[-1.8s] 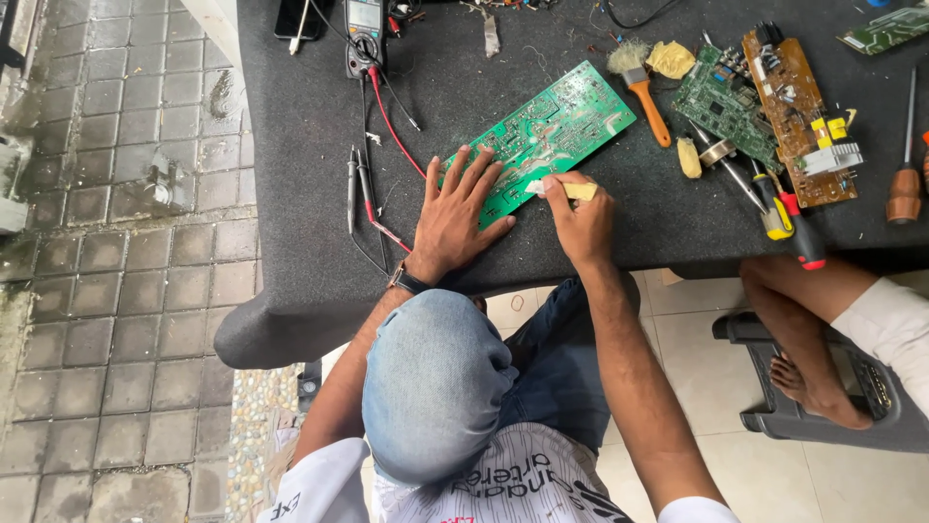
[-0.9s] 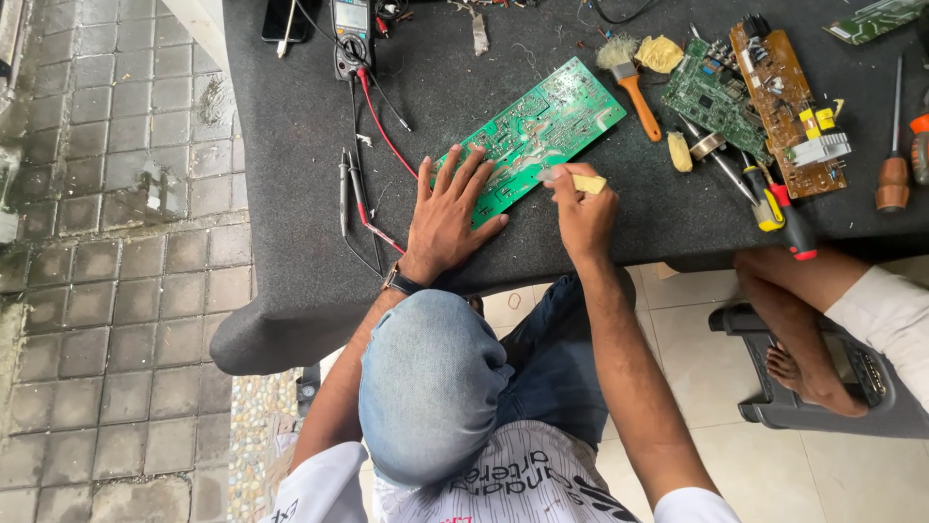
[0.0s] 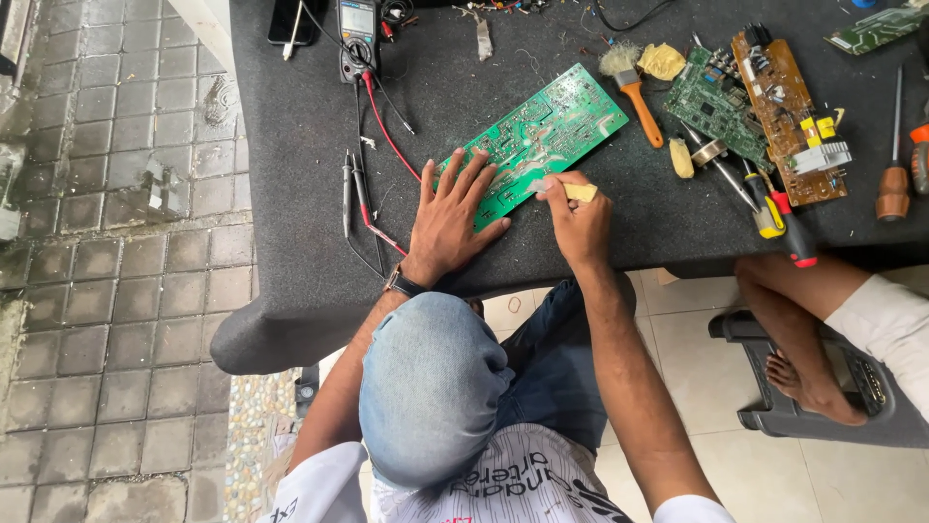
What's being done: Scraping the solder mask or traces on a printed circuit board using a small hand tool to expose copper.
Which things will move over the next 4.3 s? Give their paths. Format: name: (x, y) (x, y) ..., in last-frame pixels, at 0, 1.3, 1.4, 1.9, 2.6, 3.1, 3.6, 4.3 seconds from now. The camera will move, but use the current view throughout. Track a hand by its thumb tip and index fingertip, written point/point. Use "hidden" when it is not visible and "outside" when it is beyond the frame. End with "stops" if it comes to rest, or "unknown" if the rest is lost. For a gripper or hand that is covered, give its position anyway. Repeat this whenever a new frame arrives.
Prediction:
long green circuit board: (528, 151) (528, 151) (528, 151) (528, 151) (528, 151) (528, 151) (528, 151) (528, 129)
small blade with yellow taped handle: (565, 189) (565, 187) (570, 186) (565, 187) (570, 186) (565, 185) (577, 190) (585, 193)
left hand: (508, 225)/(496, 168) (507, 222)/(493, 166) (507, 223)/(493, 167) (507, 223)/(493, 167) (507, 223)/(493, 167) (506, 222)/(494, 166) (505, 225)/(493, 168) (495, 210)/(489, 155)
right hand: (548, 178)/(544, 181) (552, 178)/(547, 182) (557, 178)/(552, 179) (551, 179)/(546, 182) (554, 175)/(550, 181) (550, 178)/(544, 179) (561, 176)/(548, 180) (574, 179)/(559, 185)

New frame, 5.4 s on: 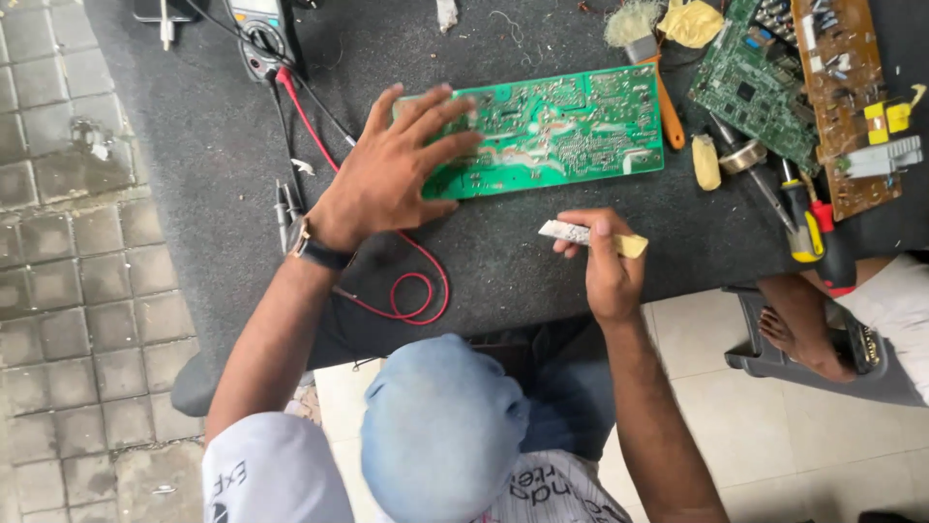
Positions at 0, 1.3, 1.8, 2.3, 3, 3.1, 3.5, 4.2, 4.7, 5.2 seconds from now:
long green circuit board: (528, 135) (541, 158) stops
small blade with yellow taped handle: (594, 237) (603, 191) (584, 200) (599, 195) (583, 205) (598, 201) (597, 201) (588, 204) (596, 201) (598, 202)
left hand: (451, 208)/(480, 139) (463, 280)/(434, 195) (461, 279)/(436, 197) (457, 276)/(435, 199) stops
right hand: (600, 222)/(563, 220) (591, 185)/(581, 172) (571, 191)/(563, 182) (591, 188)/(580, 178) (574, 198)/(563, 186) (591, 193)/(581, 180) (591, 192)/(578, 182) (584, 196)/(570, 184) (591, 194)/(578, 180) (596, 190)/(578, 179)

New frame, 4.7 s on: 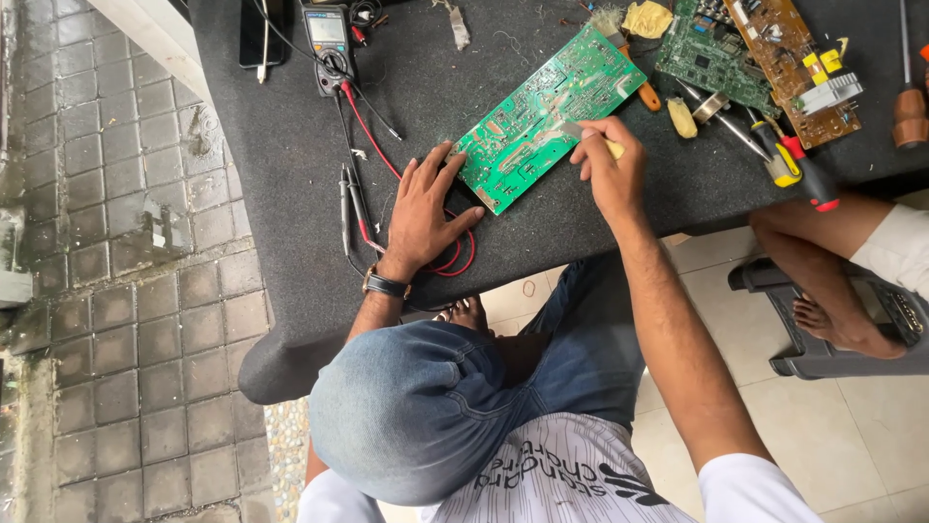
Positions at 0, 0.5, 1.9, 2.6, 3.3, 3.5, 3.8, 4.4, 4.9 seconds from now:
small blade with yellow taped handle: (594, 139) (596, 141) (589, 143) (587, 145) (589, 147) (586, 144) (583, 148) (575, 154) (589, 143)
right hand: (588, 133)/(577, 126) (592, 129)/(577, 128) (583, 138)/(571, 134) (583, 138)/(571, 132) (582, 140)/(570, 135) (583, 138)/(570, 132) (575, 143)/(561, 138) (569, 146)/(556, 144) (587, 135)/(572, 129)

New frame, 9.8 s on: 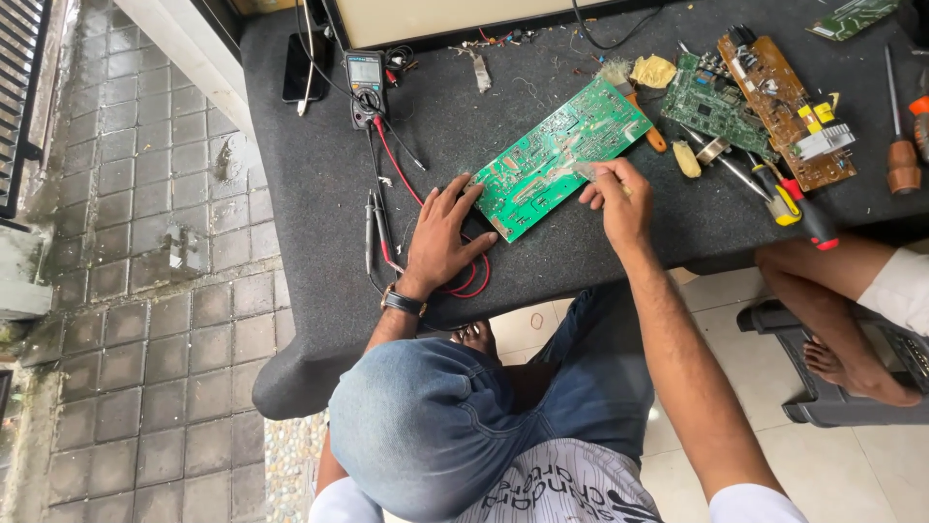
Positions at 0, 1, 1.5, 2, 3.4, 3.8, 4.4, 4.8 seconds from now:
long green circuit board: (559, 160) (559, 160) (559, 160) (559, 160) (559, 160) (559, 160) (532, 164) (536, 167)
left hand: (497, 238)/(483, 186) (485, 223)/(473, 177) outside outside unknown
right hand: (600, 171)/(586, 165) (595, 174)/(579, 169) (589, 176)/(576, 175) (576, 181)/(563, 177) (588, 178)/(570, 178) (597, 177)/(580, 177) (594, 179)/(577, 174) (614, 172)/(599, 165)

